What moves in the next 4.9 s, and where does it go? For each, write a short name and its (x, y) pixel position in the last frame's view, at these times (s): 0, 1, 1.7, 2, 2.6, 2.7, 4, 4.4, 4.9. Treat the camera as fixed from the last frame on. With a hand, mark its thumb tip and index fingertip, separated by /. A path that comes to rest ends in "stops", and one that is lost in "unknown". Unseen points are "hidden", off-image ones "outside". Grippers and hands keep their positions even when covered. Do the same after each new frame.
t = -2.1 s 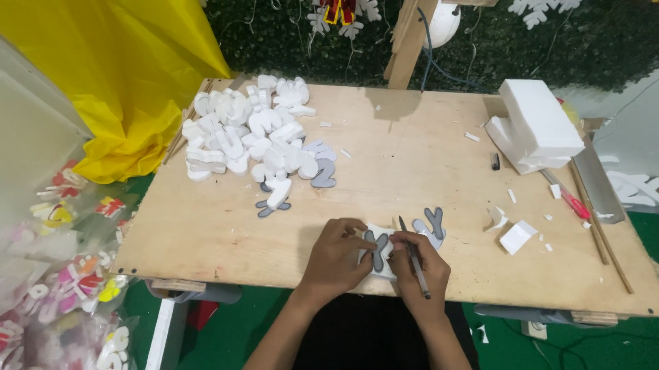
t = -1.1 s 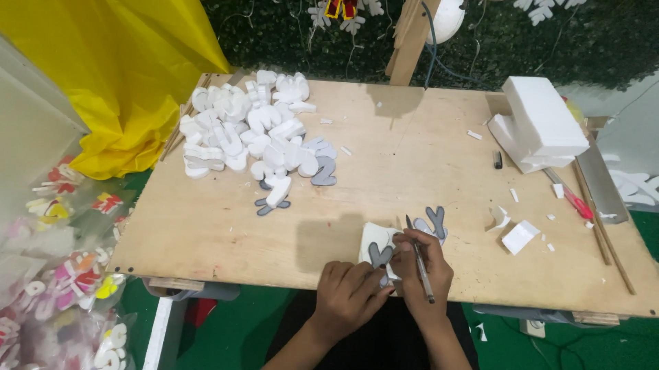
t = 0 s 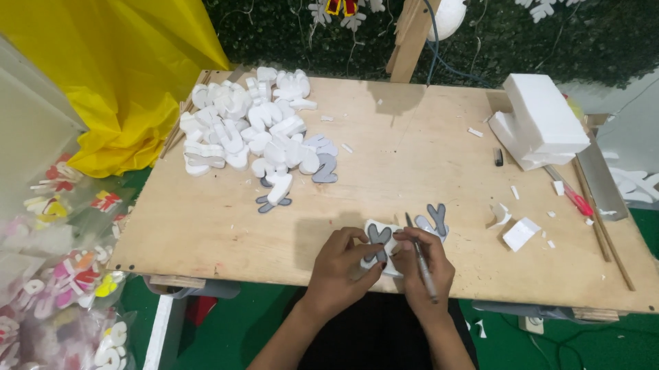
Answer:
pen: (421, 258) (417, 236) (413, 236) (412, 234) (406, 212) (409, 212) (417, 226) (418, 240) (425, 235)
left hand: (382, 261)/(383, 245) (364, 260)/(379, 245) stops
right hand: (403, 245)/(405, 231) (396, 235)/(383, 235) (388, 238)/(381, 241) (386, 237)/(380, 241) (381, 217)/(375, 224) (381, 216)/(375, 225) (394, 224)/(386, 228) (393, 236)/(389, 237) (401, 230)/(395, 235)

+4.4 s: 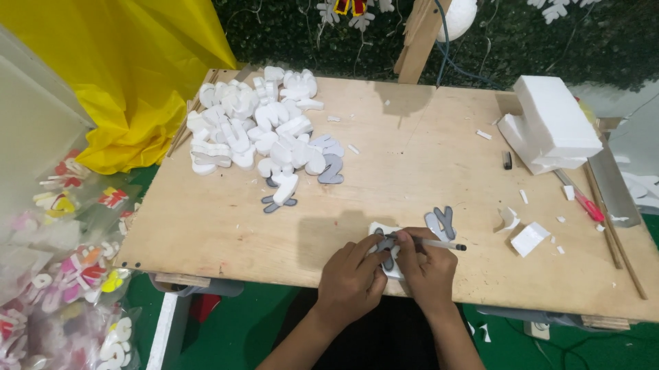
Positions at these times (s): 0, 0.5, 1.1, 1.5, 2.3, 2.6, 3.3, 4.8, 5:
gray letter X template: (386, 248) (386, 248) (387, 248) (380, 248) (347, 226) (329, 221) stops
small white foam block with cutout: (390, 254) (391, 254) (392, 253) (391, 252) (391, 252) (394, 250) (400, 247) (406, 164) (406, 162)
pen: (427, 242) (434, 237) (440, 235) (461, 238) (475, 243) (483, 247) (469, 217) stops
left hand: (373, 262)/(385, 255) (374, 262)/(384, 254) (375, 262)/(386, 254) (361, 256)/(368, 248) (332, 240)/(338, 238) (383, 267)/(362, 227) (395, 282)/(393, 219) (400, 181)/(393, 149) (400, 178)/(393, 146)
right hand: (402, 237)/(398, 238) (410, 232)/(403, 236) (418, 230)/(411, 233) (446, 228)/(436, 239) (458, 234)/(447, 240) (475, 238)/(452, 247) (447, 219)/(453, 220) (433, 155)/(432, 152) (434, 153)/(433, 147)

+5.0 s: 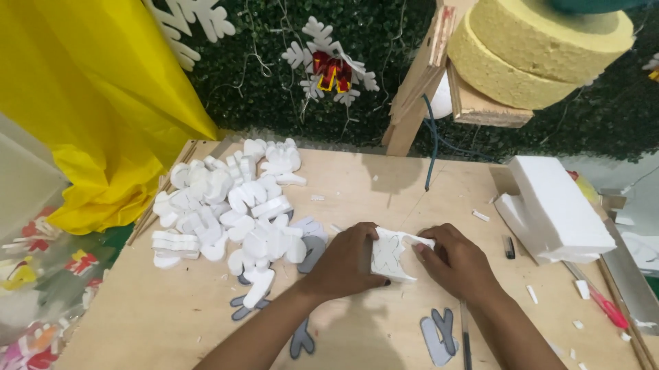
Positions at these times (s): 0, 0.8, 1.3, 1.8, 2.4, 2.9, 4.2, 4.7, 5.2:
small white foam block with cutout: (391, 254) (394, 249) (396, 251) (393, 248) (394, 251) (394, 246) (392, 239) stops
left hand: (383, 281)/(375, 239) (393, 277)/(377, 228) (395, 281)/(378, 231) (391, 280)/(378, 227) (390, 279)/(378, 229) (389, 275)/(377, 228) (387, 264)/(376, 223) (391, 263)/(376, 222) (398, 262)/(378, 219)
right hand: (422, 247)/(421, 236) (417, 242)/(423, 238) (416, 240)/(426, 241) (416, 242)/(424, 238) (413, 240)/(421, 238) (413, 248)/(422, 235) (424, 256)/(419, 225) (425, 256)/(420, 219) (438, 247)/(427, 217)

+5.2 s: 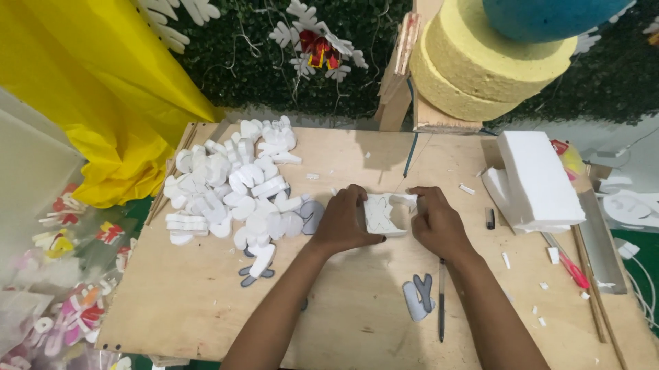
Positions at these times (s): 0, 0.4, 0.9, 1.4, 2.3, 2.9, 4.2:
right hand: (422, 223)/(413, 195) (421, 218)/(416, 192) (416, 215)/(412, 192) (418, 209)/(419, 202) (407, 220)/(405, 224) (399, 224)/(404, 224) (398, 221)/(401, 219)

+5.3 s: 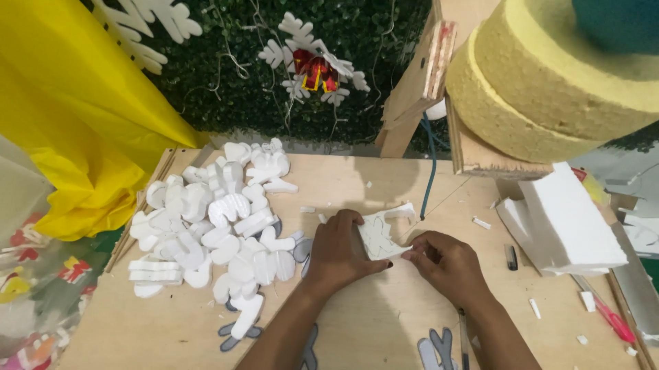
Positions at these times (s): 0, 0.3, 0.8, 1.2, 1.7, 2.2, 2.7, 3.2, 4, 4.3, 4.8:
small white foam block with cutout: (381, 235) (381, 234) (382, 233) (382, 232) (386, 232) (389, 233) (391, 234) (391, 234) (398, 239) stops
left hand: (391, 265)/(361, 227) (391, 265)/(360, 224) (388, 259)/(361, 217) (387, 259)/(358, 211) (386, 260)/(366, 209) (379, 255)/(369, 213) (380, 258)/(371, 214) (383, 257)/(373, 214) (384, 264)/(383, 231) stops
right hand: (406, 256)/(414, 252) (407, 256)/(409, 247) (408, 252)/(410, 248) (410, 253)/(411, 248) (411, 254)/(413, 255) (411, 255)/(414, 260) (413, 259)/(415, 263) (405, 260)/(411, 262) (403, 268)/(409, 266) (404, 270)/(414, 271) (405, 273)/(413, 275)

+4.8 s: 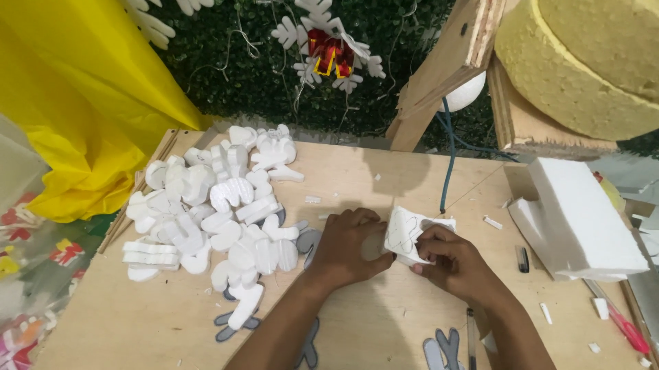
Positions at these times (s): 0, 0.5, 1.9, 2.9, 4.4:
left hand: (392, 256)/(389, 227) (398, 258)/(384, 230) (385, 246)/(391, 228) (391, 243)/(388, 227) (389, 242)/(387, 231)
right hand: (412, 267)/(421, 269) (415, 271)/(419, 270) (421, 259)/(421, 259) (424, 254)/(425, 253) (417, 257)/(413, 222)

